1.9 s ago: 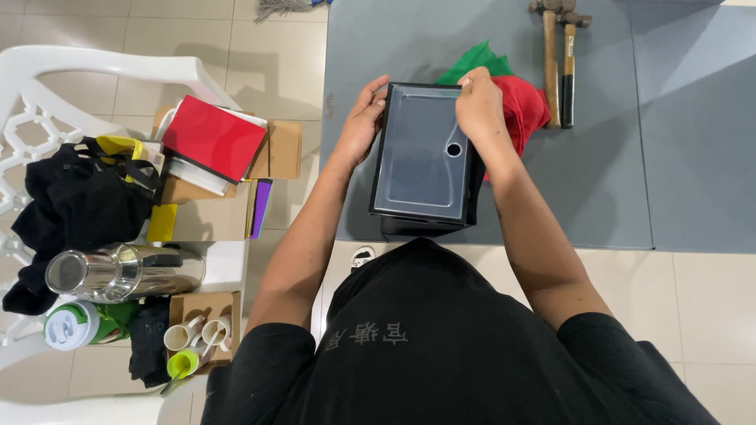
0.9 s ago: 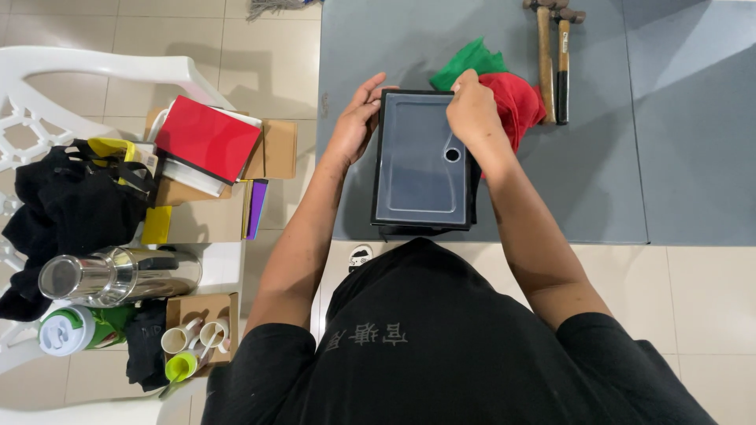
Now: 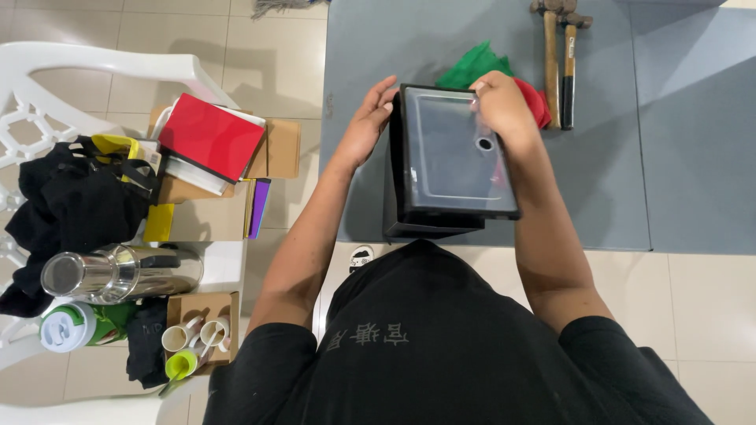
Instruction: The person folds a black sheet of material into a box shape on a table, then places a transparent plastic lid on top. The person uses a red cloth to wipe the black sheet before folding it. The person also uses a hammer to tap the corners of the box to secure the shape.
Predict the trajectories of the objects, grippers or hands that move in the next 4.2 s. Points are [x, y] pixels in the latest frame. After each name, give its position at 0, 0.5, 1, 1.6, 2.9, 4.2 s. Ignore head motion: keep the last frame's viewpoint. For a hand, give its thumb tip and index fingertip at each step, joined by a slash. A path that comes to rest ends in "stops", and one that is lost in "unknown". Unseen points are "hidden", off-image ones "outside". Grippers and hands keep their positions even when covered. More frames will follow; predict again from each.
black plastic box: [432, 171] [435, 174] [437, 175] [436, 175] [437, 179] [453, 126]
transparent lid with black frame: [457, 151] [437, 156] [436, 164] [438, 161] [437, 170] [462, 99]
left hand: [389, 107]/[395, 78] [392, 109]/[399, 80] [391, 109]/[402, 85] [401, 105]/[400, 94] [446, 116]/[446, 99] [451, 181]/[465, 148]
right hand: [479, 80]/[472, 89] [479, 83]/[475, 86] [478, 94]/[476, 90] [482, 95]/[483, 89] [478, 111]/[465, 105] [522, 78]/[520, 74]

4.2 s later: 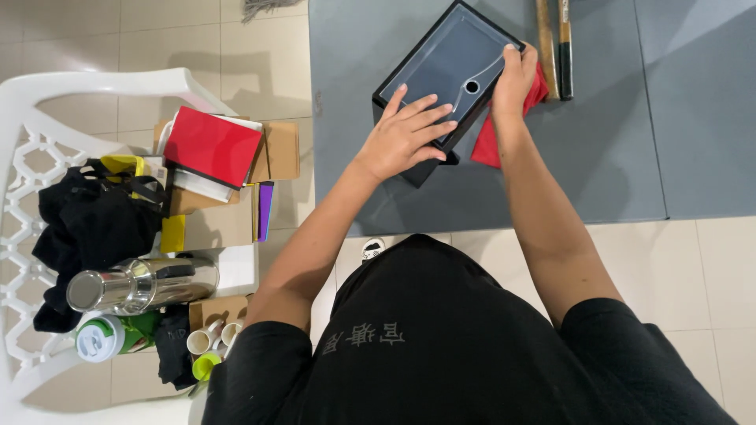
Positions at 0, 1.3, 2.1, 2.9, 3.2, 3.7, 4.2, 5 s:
black plastic box: [442, 104] [421, 94] [407, 91] [425, 107] [425, 106] [418, 111] [419, 109] [412, 130]
transparent lid with black frame: [449, 74] [419, 58] [410, 57] [435, 85] [433, 85] [422, 87] [425, 92] [413, 109]
left hand: [442, 160]/[452, 125] [397, 130]/[402, 117] [394, 122]/[393, 110] [363, 75]/[365, 83] [361, 75]/[350, 73] [358, 57]/[348, 63] [421, 122]/[375, 101] [372, 103]/[325, 75]
right hand: [512, 46]/[511, 41] [484, 83]/[488, 46] [461, 90]/[458, 44] [404, 71]/[410, 35] [434, 45]/[450, 17] [455, 82]/[475, 43] [469, 126]/[512, 112] [433, 81]/[464, 64]

